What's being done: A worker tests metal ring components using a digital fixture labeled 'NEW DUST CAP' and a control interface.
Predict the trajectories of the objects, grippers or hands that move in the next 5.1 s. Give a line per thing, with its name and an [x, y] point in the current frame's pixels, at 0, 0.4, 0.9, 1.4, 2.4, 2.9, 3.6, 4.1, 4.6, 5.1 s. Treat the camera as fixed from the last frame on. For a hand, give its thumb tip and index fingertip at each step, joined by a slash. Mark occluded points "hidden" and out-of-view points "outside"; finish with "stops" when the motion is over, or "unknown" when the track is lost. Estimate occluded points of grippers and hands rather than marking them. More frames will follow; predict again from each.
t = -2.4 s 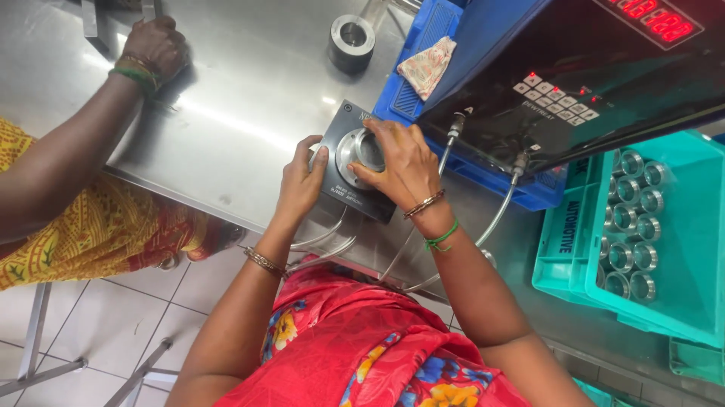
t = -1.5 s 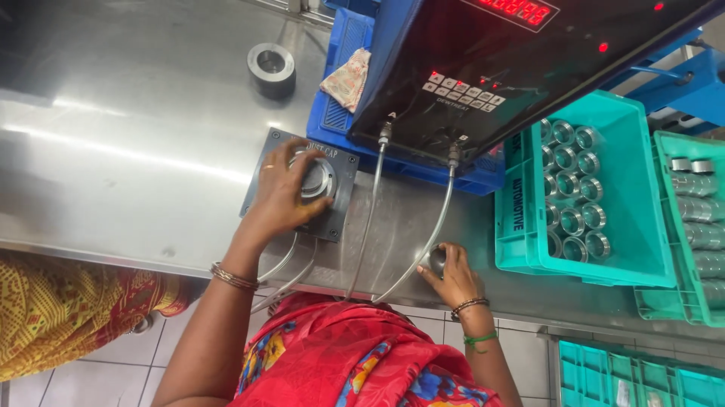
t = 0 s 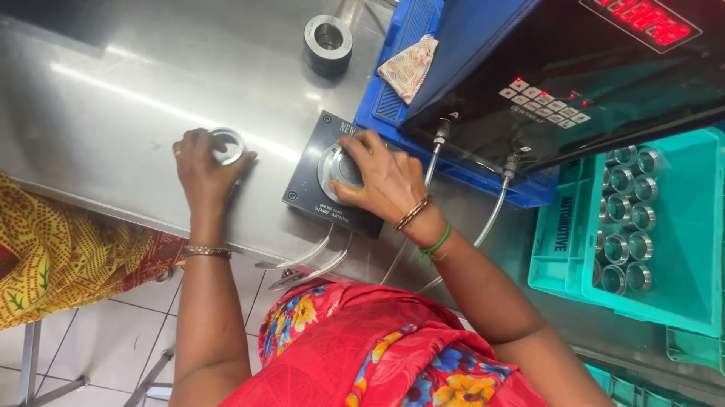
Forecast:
shiny metal ring: [227, 146] [210, 130] [210, 130] [210, 130] hidden hidden hidden hidden hidden hidden
shiny metal ring: [346, 167] [344, 174] [344, 174] [356, 176] [361, 175] [364, 173] [344, 157] [327, 181] [403, 207] [524, 247]
shiny metal ring: hidden hidden hidden hidden hidden hidden [532, 193] [444, 180] [355, 167] [362, 171]
left hand: [253, 155]/[222, 153] [314, 98]/[286, 41] [348, 48]/outside [382, 201]/[367, 148] [374, 206]/[378, 153] [377, 204]/[377, 151] [300, 173]/[334, 127] [268, 216]/[327, 109] [375, 224]/[393, 143] [386, 204]/[362, 142]
right hand: [334, 187]/[341, 144] [583, 188]/[594, 179] [607, 250]/[622, 245] [582, 226]/[583, 211] [580, 214]/[584, 194] [581, 216]/[586, 200] [518, 219]/[551, 168] [355, 195]/[358, 138] [412, 249]/[413, 188] [517, 241]/[513, 244]

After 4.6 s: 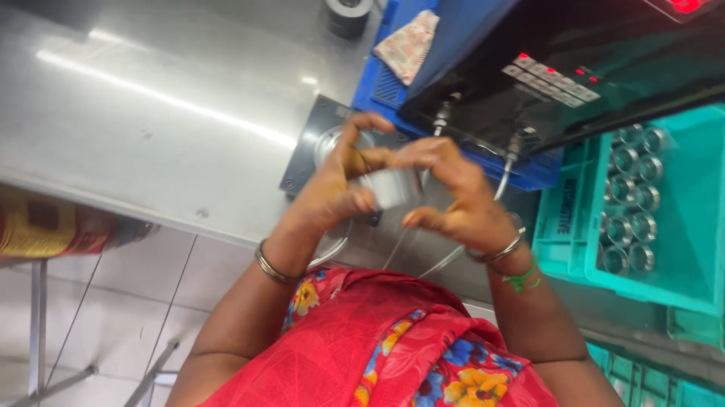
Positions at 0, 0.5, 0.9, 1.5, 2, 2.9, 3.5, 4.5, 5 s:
shiny metal ring: [391, 187] [516, 224] [463, 179] stops
shiny metal ring: [340, 147] [349, 154] [352, 151] [349, 154] [231, 112] [161, 126] stops
shiny metal ring: hidden hidden hidden hidden [606, 207] [346, 151] [348, 157] stops
left hand: [362, 203]/[378, 122] [375, 186]/[347, 124] [358, 183]/[371, 137] [360, 185]/[353, 128] [257, 117]/[224, 130] [306, 131]/[307, 126] [257, 221]/[261, 235] [254, 391]/[255, 385] [258, 355]/[263, 344]
right hand: [402, 228]/[400, 167] [508, 218]/[505, 221] [467, 189]/[472, 185] [572, 223]/[576, 221] [622, 211]/[620, 205] [348, 183]/[344, 168] [500, 327]/[502, 331] [442, 358]/[437, 356] [478, 361]/[472, 357]

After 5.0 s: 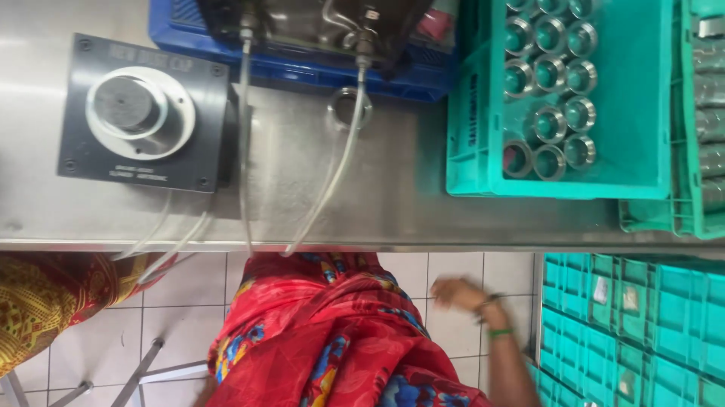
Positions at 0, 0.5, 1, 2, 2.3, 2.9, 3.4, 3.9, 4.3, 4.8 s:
shiny metal ring: [127, 105] [127, 105] [127, 105] [134, 114] [40, 63] [12, 128] outside stops
shiny metal ring: hidden hidden hidden [170, 117] outside outside outside outside outside outside
left hand: [216, 338]/[220, 325] [280, 335]/[307, 300] [60, 82]/[73, 81] [224, 161]/[185, 78] [197, 103]/[134, 92] [87, 130]/[41, 118] [233, 114]/[211, 73] [225, 124]/[168, 56] [223, 128]/[173, 55] [211, 132]/[168, 85]
right hand: [441, 303]/[435, 299] [517, 83]/[525, 67] [498, 115]/[502, 81] [304, 132]/[316, 88] [208, 100]/[216, 46] [171, 138]/[180, 61] [523, 107]/[534, 103] [525, 130]/[531, 119] [516, 141]/[519, 131] [509, 90]/[518, 54]

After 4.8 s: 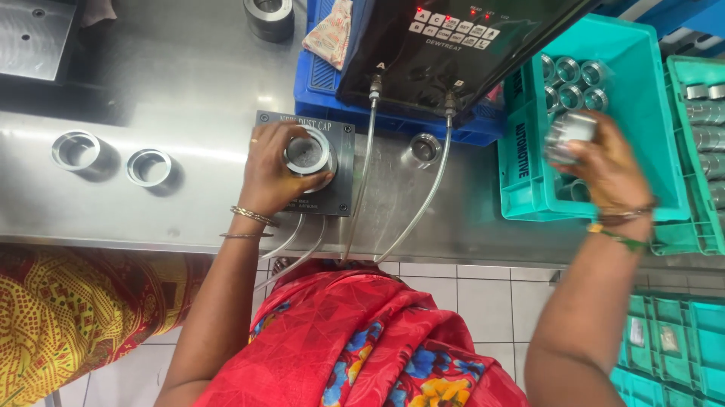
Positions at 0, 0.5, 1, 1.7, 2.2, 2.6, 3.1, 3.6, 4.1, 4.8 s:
shiny metal ring: [306, 150] [200, 174] [135, 166] stops
shiny metal ring: [569, 138] [316, 149] [317, 153] [311, 149] [305, 134] [211, 162] [167, 154] [119, 122] stops
shiny metal ring: hidden hidden hidden hidden hidden [514, 118] [303, 154] [318, 146] [319, 147] [252, 120]
left hand: [329, 175]/[305, 139] [240, 173]/[210, 181] [229, 149]/[200, 143] [334, 173]/[311, 123] [330, 161]/[303, 139] [237, 167]/[207, 173] [195, 152]/[168, 144] [349, 171]/[318, 112] [327, 178]/[317, 124] [283, 133]/[247, 139]
right hand: [571, 143]/[574, 114] [311, 177]/[305, 125] [513, 86]/[512, 84] [555, 147]/[584, 151] [571, 142]/[581, 145] [564, 111]/[528, 107] [291, 168]/[294, 134] [611, 84]/[631, 69] [577, 169]/[605, 165] [607, 143]/[597, 149]

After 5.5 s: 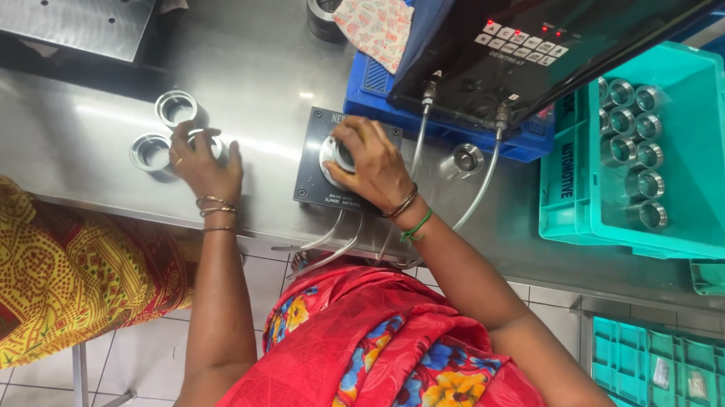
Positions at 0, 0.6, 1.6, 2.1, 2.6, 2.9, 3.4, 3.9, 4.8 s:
shiny metal ring: [346, 151] [383, 145] [390, 132] [255, 164] [253, 123] stops
shiny metal ring: hidden hidden [590, 142] [349, 155] [357, 148] [366, 147] [362, 146] [277, 109] [214, 137]
shiny metal ring: hidden hidden hidden hidden hidden hidden hidden [634, 187] [360, 147]
left hand: [236, 145]/[217, 136] [363, 181]/[366, 140] [372, 165]/[345, 149] [278, 175]/[247, 171] [340, 144]/[317, 116] [383, 169]/[368, 123] [378, 178]/[362, 121] [298, 118]/[267, 119] [285, 131]/[272, 122]
right hand: [328, 164]/[336, 133] [621, 195]/[648, 191] [645, 132]/[613, 127] [329, 165]/[340, 139] [679, 120]/[681, 124] [608, 180]/[612, 192] [609, 188]/[651, 175] [648, 158]/[647, 162] [334, 159]/[345, 128]

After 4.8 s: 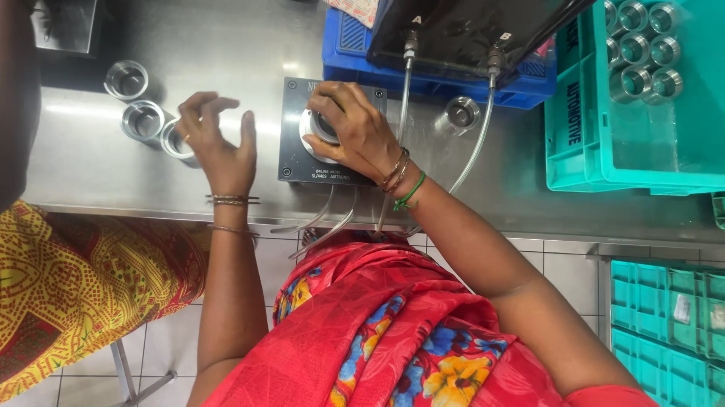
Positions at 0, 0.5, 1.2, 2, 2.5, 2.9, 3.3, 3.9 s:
shiny metal ring: [327, 123] [337, 122] [334, 122] [238, 128] [189, 151] stops
shiny metal ring: hidden hidden hidden hidden hidden [625, 72] [333, 115] [322, 125]
left hand: [252, 116]/[236, 108] [367, 144]/[331, 97] [343, 153]/[332, 101] [262, 131]/[230, 123] [244, 123]/[223, 109] [300, 101]/[284, 87] [277, 102]/[276, 93] [355, 148]/[307, 95]
right hand: [307, 140]/[312, 104] outside [591, 104]/[598, 83] [598, 97]/[611, 85] [598, 120]/[594, 100] [676, 52]/[652, 49] [309, 140]/[318, 87] [550, 9]/[564, 1]

